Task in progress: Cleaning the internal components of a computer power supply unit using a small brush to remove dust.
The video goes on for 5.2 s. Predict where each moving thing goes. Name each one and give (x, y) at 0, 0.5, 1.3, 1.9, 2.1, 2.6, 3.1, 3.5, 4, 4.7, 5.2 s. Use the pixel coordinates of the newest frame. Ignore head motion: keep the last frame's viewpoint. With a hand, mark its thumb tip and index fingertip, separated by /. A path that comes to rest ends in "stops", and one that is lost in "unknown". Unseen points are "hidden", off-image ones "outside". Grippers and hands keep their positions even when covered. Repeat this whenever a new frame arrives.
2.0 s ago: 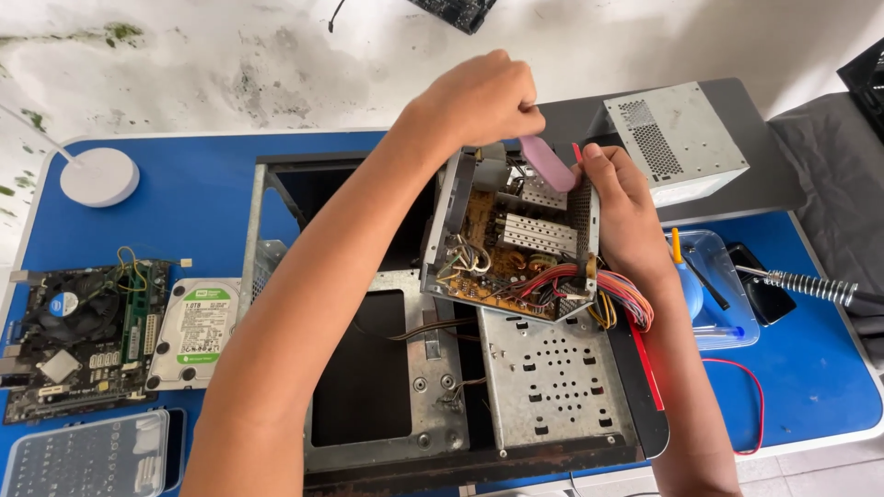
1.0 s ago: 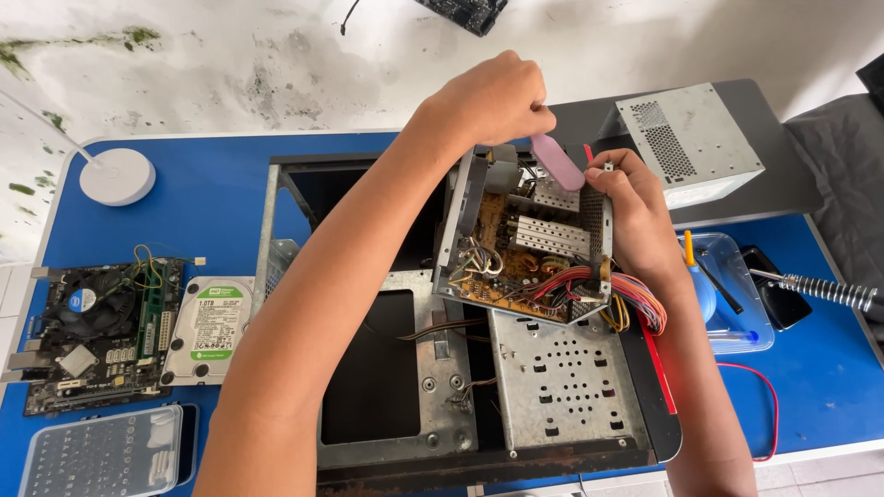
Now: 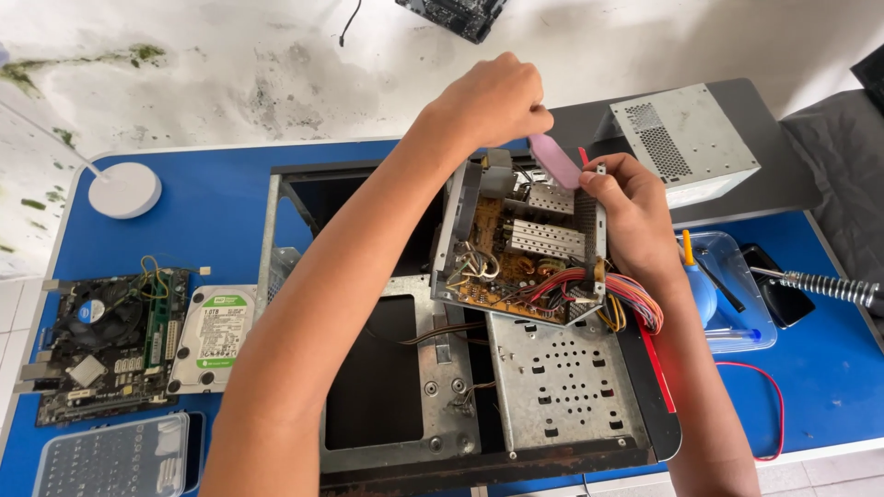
small pink brush: (543, 145) (542, 161) (512, 140) (533, 148) (542, 171) (533, 148) (542, 165) (541, 150) (541, 166) (529, 167) (517, 148)
left hand: (522, 116)/(506, 113) (543, 138)/(515, 152) (513, 115)/(480, 125) (518, 114)/(498, 121) (542, 144)/(507, 136) (515, 119)/(496, 116) (537, 141)/(503, 140) (526, 122)/(504, 124) (538, 137)/(502, 137) (529, 133)/(495, 122) (512, 115)/(482, 109)

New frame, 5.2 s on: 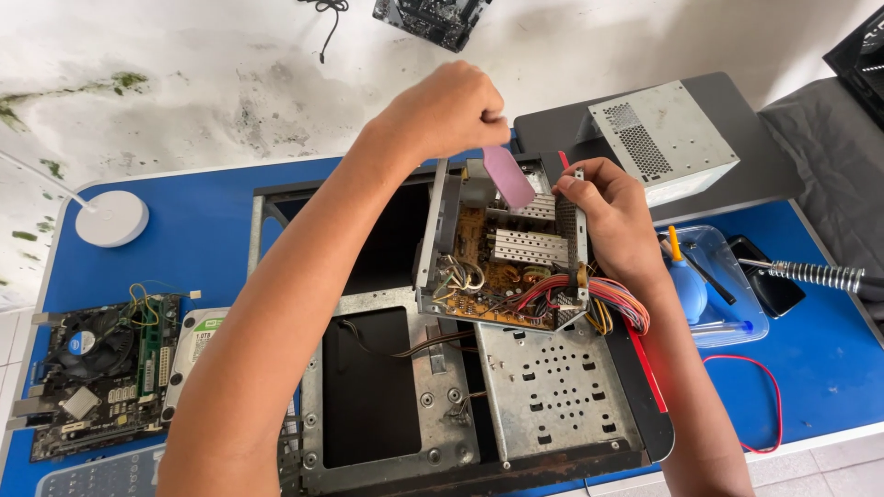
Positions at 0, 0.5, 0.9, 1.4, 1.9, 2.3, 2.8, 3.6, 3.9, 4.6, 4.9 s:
small pink brush: (496, 157) (506, 155) (520, 166) (518, 156) (528, 175) (527, 169) (510, 165) (504, 179) (514, 167) (521, 168) (523, 173)
left hand: (489, 124)/(457, 121) (492, 122)/(467, 118) (522, 138)/(483, 149) (507, 126)/(479, 142) (528, 145)/(487, 146) (527, 139)/(494, 159) (502, 136)/(470, 151) (507, 148)/(468, 144) (504, 135)/(471, 144) (519, 138)/(484, 157) (516, 141)/(483, 145)

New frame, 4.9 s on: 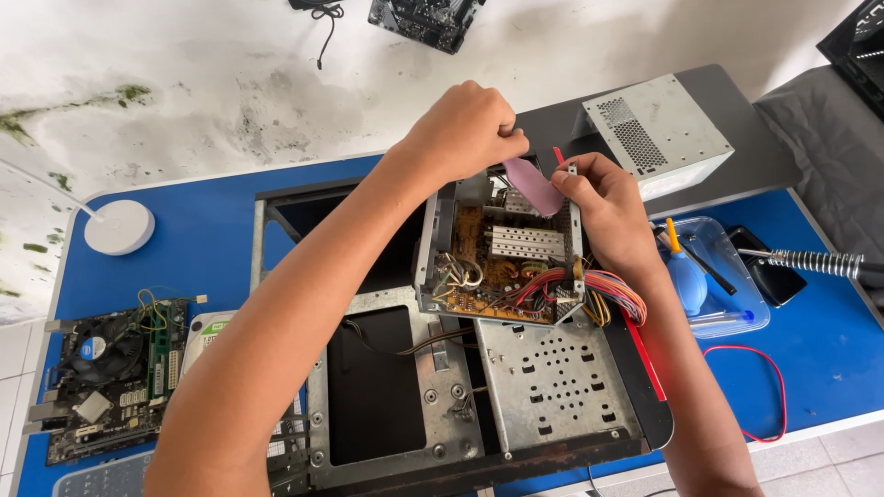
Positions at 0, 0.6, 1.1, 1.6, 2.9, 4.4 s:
small pink brush: (518, 168) (478, 143) (501, 144) (489, 181) (488, 197) (495, 210)
left hand: (510, 138)/(477, 142) (456, 150)/(458, 140) (502, 203)/(480, 141) (460, 322)/(428, 154) (439, 308)/(425, 152) (444, 322)/(436, 156)
right hand: (560, 175)/(556, 182) (534, 170)/(536, 131) (483, 162)/(481, 151) (472, 189)/(452, 166) (475, 197)/(474, 189) (489, 212)/(473, 209)

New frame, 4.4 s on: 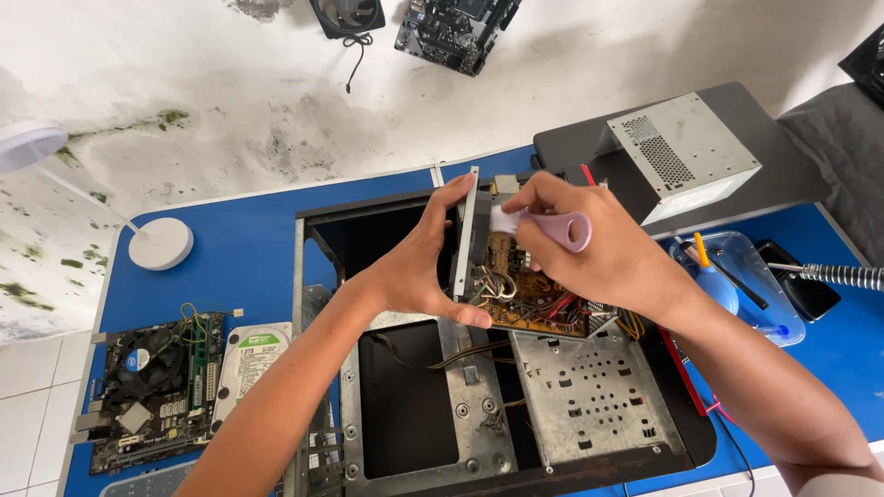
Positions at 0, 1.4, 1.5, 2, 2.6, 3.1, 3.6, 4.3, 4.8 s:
small pink brush: (537, 225) (556, 176) (536, 193) (551, 181) (560, 166) (559, 173) (542, 190) (573, 169) (577, 161)
right hand: (532, 226)/(515, 224) (541, 180)/(529, 192) (526, 197)/(511, 207) (537, 182)/(516, 190) (547, 166)/(533, 174) (543, 173)/(530, 185) (529, 187)/(514, 196) (560, 165)/(541, 172) (561, 158)/(543, 166)

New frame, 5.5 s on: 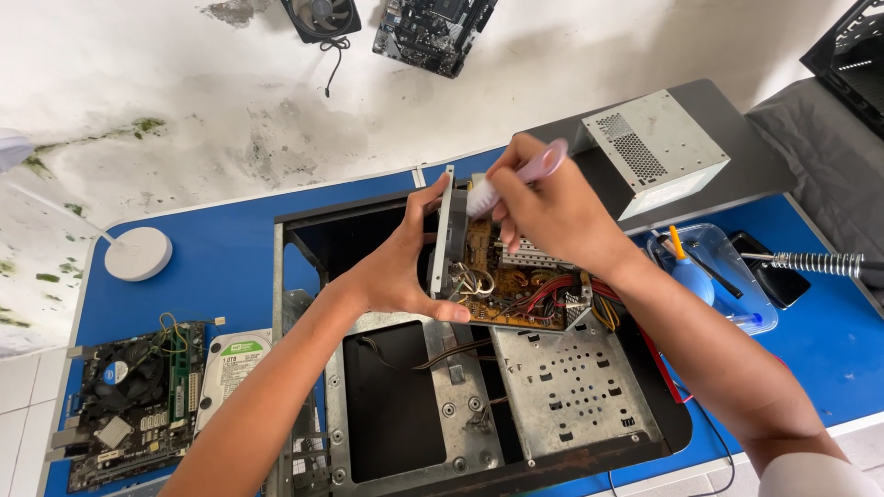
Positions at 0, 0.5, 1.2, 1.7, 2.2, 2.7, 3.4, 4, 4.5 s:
small pink brush: (521, 175) (533, 162) (519, 185) (509, 180) (508, 182) (534, 163) (502, 205) (506, 258) (532, 174)
right hand: (504, 177)/(490, 185) (518, 162)/(502, 166) (505, 184)/(502, 198) (498, 184)/(489, 191) (497, 185)/(486, 191) (514, 162)/(502, 135) (487, 206)/(474, 200) (505, 268)/(491, 270) (525, 185)/(538, 155)

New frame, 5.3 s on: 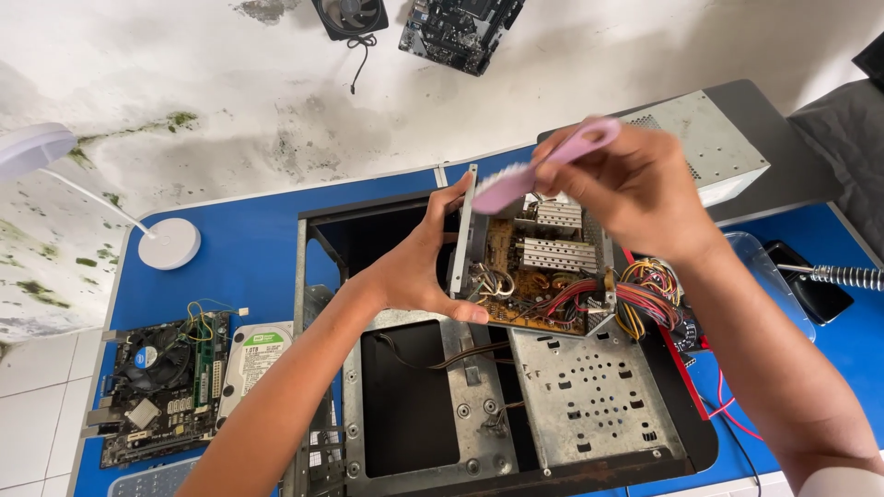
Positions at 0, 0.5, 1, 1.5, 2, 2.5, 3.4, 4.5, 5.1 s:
small pink brush: (546, 166) (553, 150) (538, 158) (532, 181) (545, 165) (545, 152) (550, 153) (520, 197) (529, 179)
right hand: (543, 177)/(535, 162) (559, 149)/(549, 142) (542, 155)/(528, 149) (536, 185)/(518, 180) (544, 171)/(536, 162) (534, 158)/(533, 154) (544, 145)/(546, 150) (507, 202)/(510, 202) (520, 181)/(520, 184)

